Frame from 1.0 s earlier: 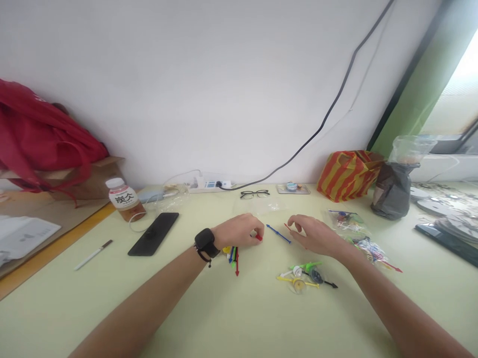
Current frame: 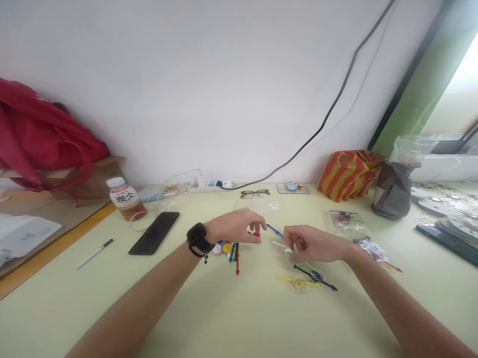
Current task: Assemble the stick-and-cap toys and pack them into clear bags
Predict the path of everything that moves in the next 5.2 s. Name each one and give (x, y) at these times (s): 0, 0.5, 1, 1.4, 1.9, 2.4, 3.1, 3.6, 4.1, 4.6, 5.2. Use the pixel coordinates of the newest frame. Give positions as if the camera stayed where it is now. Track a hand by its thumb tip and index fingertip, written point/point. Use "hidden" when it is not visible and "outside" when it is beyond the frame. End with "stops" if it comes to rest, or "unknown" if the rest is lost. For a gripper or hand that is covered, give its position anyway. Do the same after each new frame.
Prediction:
white plastic stick: (283, 247) (283, 228) (282, 225) (286, 227) (286, 230) (286, 234) (286, 234) (286, 234) hidden hidden hidden
white round cap: (288, 252) (282, 235) (278, 232) (263, 244) hidden hidden (248, 243) stops
green plastic stick: (292, 266) (292, 266) (292, 266) (292, 266) (285, 267) (265, 247) (286, 233) (283, 235) stops
green round cap: (291, 265) (291, 265) (291, 265) (291, 265) (291, 264) (263, 253) (262, 255) (262, 256) (258, 244) stops
yellow plastic stick: (298, 281) (298, 281) (298, 281) (298, 281) (298, 281) (298, 281) (298, 281) (288, 283) (283, 253) (274, 242) (263, 259)
yellow round cap: (299, 284) (299, 284) (299, 284) (299, 284) (299, 284) (299, 284) (299, 284) (292, 271) (286, 258) (273, 244) (260, 260)
left hand: (263, 244)/(266, 234) (286, 240)/(282, 227) (278, 235)/(283, 234) (262, 247)/(265, 247) (249, 251)/(255, 252) (260, 265)/(268, 259) (265, 272)/(260, 278) (261, 278)/(266, 264) (257, 270)/(262, 255) (260, 268)/(265, 248) (257, 268)/(268, 262)
right hand: (294, 263)/(294, 250) (280, 246)/(285, 236) (282, 230)/(281, 228) (290, 231)/(282, 226) (295, 265)/(290, 268) (262, 259)/(266, 258) (287, 232)/(279, 224) (299, 295)/(298, 284) (288, 266)/(294, 259) (268, 262)/(280, 247) (262, 252)/(257, 250)

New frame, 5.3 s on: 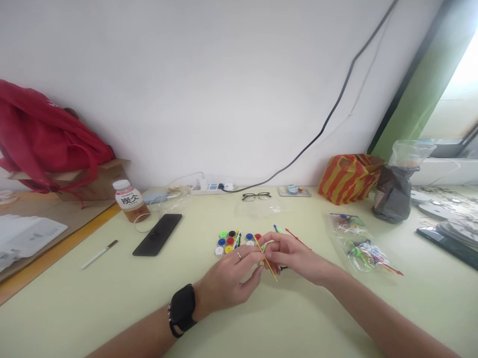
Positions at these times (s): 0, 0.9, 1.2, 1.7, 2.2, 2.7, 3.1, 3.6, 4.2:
yellow plastic stick: (266, 259) (281, 231) (283, 243) (274, 247) stops
yellow round cap: (262, 262) (259, 272) hidden hidden hidden hidden hidden hidden hidden
black plastic stick: (320, 286) (320, 286) (320, 286) (294, 265) (285, 267) (262, 251) (262, 246) (266, 245) (268, 254)
black round cap: (316, 288) (316, 288) (316, 288) (302, 265) (287, 263) (263, 248) (261, 247) (263, 269) (262, 261)
left hand: (258, 269)/(271, 261) (257, 272)/(255, 277) (254, 266)/(252, 273) (252, 261)/(255, 266) (259, 269)/(260, 271) (260, 255)/(258, 252) (258, 255)/(261, 250) (263, 276)/(260, 280) (259, 267)/(262, 270)
right hand: (263, 254)/(259, 253) (279, 236)/(269, 228) (285, 243)/(281, 242) (302, 279)/(298, 271) (286, 268)/(284, 262) (267, 249)/(261, 246) (260, 246)/(261, 248) (270, 255)/(266, 254) (283, 239)/(285, 233)

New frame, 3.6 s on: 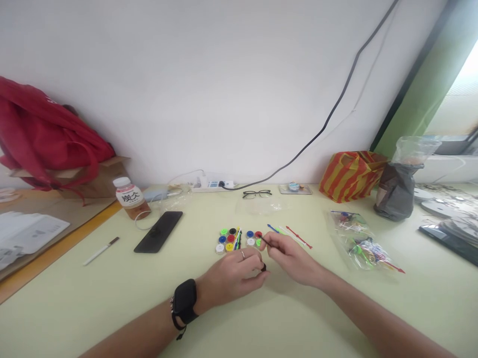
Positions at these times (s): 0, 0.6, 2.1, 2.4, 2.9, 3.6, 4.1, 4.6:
red plastic stick: (299, 237) (299, 237) (299, 237) (299, 237) (299, 237) (283, 259) (299, 258) (293, 265)
white plastic stick: hidden hidden hidden (274, 252) (274, 252) hidden hidden (287, 260)
green plastic stick: (268, 246) (268, 246) (268, 246) (268, 246) hidden hidden (292, 253) (283, 255)
yellow plastic stick: (275, 245) (275, 245) (275, 257) (292, 245) (289, 232) (279, 245) (298, 259) (290, 264)
black round cap: (264, 266) (262, 258) hidden hidden hidden hidden hidden (261, 254)
blue plastic stick: (273, 229) (273, 229) (273, 229) (273, 229) (273, 229) (264, 231) (278, 239) (276, 244)
left hand: (264, 273)/(260, 277) (260, 264)/(262, 267) (266, 280)/(270, 274) (266, 281)/(272, 274) (268, 281)/(273, 279) (268, 281)/(276, 281) (269, 285)/(274, 268) (268, 284)/(278, 260)
right hand: (270, 252)/(266, 251) (283, 236)/(285, 230) (294, 265)/(296, 269) (304, 255)/(311, 255) (301, 243)/(309, 243) (273, 248)/(266, 247) (282, 239)/(281, 245) (287, 255)/(283, 248)

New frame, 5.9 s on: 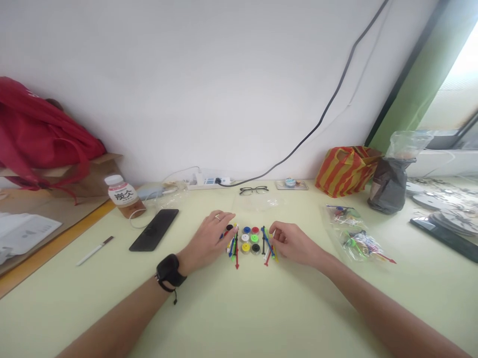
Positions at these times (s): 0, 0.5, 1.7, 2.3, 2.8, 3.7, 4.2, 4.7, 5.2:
green plastic stick: (272, 249) hidden (263, 244) stops
clear plastic bag: (344, 217) (344, 217) (339, 216) (327, 204) (282, 233) stops
left hand: (238, 231)/(242, 220) (244, 240)/(247, 227) (230, 221)/(236, 229) (229, 220)/(235, 228) (228, 218)/(235, 226) (226, 217)/(234, 220) (225, 216)/(234, 221) (226, 216)/(235, 223) (228, 217)/(237, 226)
right hand: (273, 241)/(272, 239) (264, 242)/(260, 241) (339, 208)/(346, 211) (328, 199)/(325, 198) (292, 218)/(288, 214) (295, 217)/(287, 212) (294, 217)/(286, 213) (295, 218)/(287, 215) (296, 219)/(288, 217)

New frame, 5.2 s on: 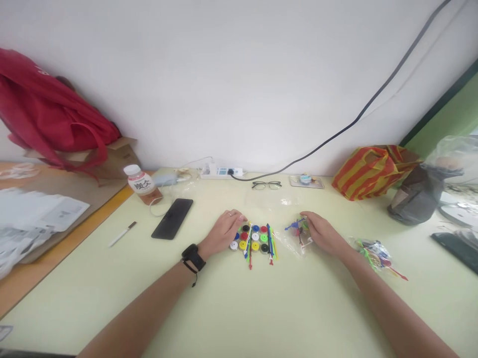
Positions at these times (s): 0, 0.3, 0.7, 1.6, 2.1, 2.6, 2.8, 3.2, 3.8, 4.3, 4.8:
clear plastic bag: (297, 237) (298, 235) (305, 233) (344, 217) (349, 217) stops
blue plastic stick: (293, 226) (292, 226) (291, 229) (292, 231) (290, 233) (303, 234) (308, 227) (313, 217) (297, 241) (300, 245) (307, 253)
blue round cap: (295, 226) (295, 225) (294, 229) (293, 232) (292, 233) hidden hidden hidden (290, 234) (285, 235) (280, 236)
red plastic stick: (300, 235) (301, 235) (301, 244) (315, 270) (315, 270) (315, 270) (315, 270) (315, 270) hidden hidden (316, 254)
green stick-and-cap toy: hidden (306, 234) (315, 233) (331, 274) stops
left hand: (242, 218)/(249, 225) (242, 218)/(249, 224) (239, 216)/(246, 221) (238, 216)/(244, 220) (239, 219)/(243, 222) (238, 219)/(244, 223) (238, 220)/(244, 220) (255, 229)/(259, 218) (290, 241)/(292, 237) (287, 250)/(286, 256) (291, 256)/(289, 245)
right hand: (308, 222)/(299, 217) (308, 222)/(299, 217) (316, 217)/(306, 210) (361, 211)/(355, 209) (290, 242)/(284, 229) (308, 234)/(301, 237) (311, 227)/(304, 229) (310, 218)/(308, 218) (294, 237)/(289, 232) (304, 239)/(294, 240) (317, 247)/(311, 248)

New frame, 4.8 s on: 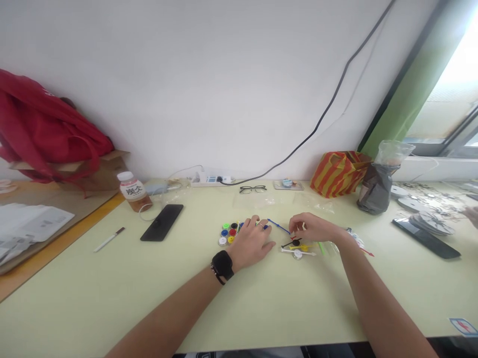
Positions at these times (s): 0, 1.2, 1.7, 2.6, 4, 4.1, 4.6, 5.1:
red plastic stick: (294, 234) (275, 222) (289, 209) (285, 222) (285, 222) (285, 222) (285, 222) hidden
red round cap: hidden (273, 220) (275, 230) (275, 229) (275, 229) (275, 229) (275, 229) hidden
black plastic stick: (292, 243) (292, 243) (292, 243) (289, 231) (282, 224) (282, 224) (282, 224) hidden
black round cap: (296, 242) (296, 242) (296, 242) (295, 235) (269, 240) (268, 238) stops
yellow stick-and-cap toy: (304, 248) (304, 248) (304, 248) (304, 248) (304, 248) (304, 248) (290, 228) (277, 229)
left hand: (275, 244)/(274, 235) (273, 227)/(276, 222) (275, 234)/(273, 235) (275, 236)/(279, 228) (271, 241)/(272, 240) (271, 239)/(273, 234) (276, 235)/(279, 224) (274, 236)/(281, 230)
right hand: (298, 235)/(293, 237) (275, 224)/(274, 224) (288, 213)/(283, 208) (299, 239)/(296, 240) (292, 233)/(295, 234) (300, 246)/(300, 243) (291, 233)/(292, 231) (278, 230)/(275, 226)

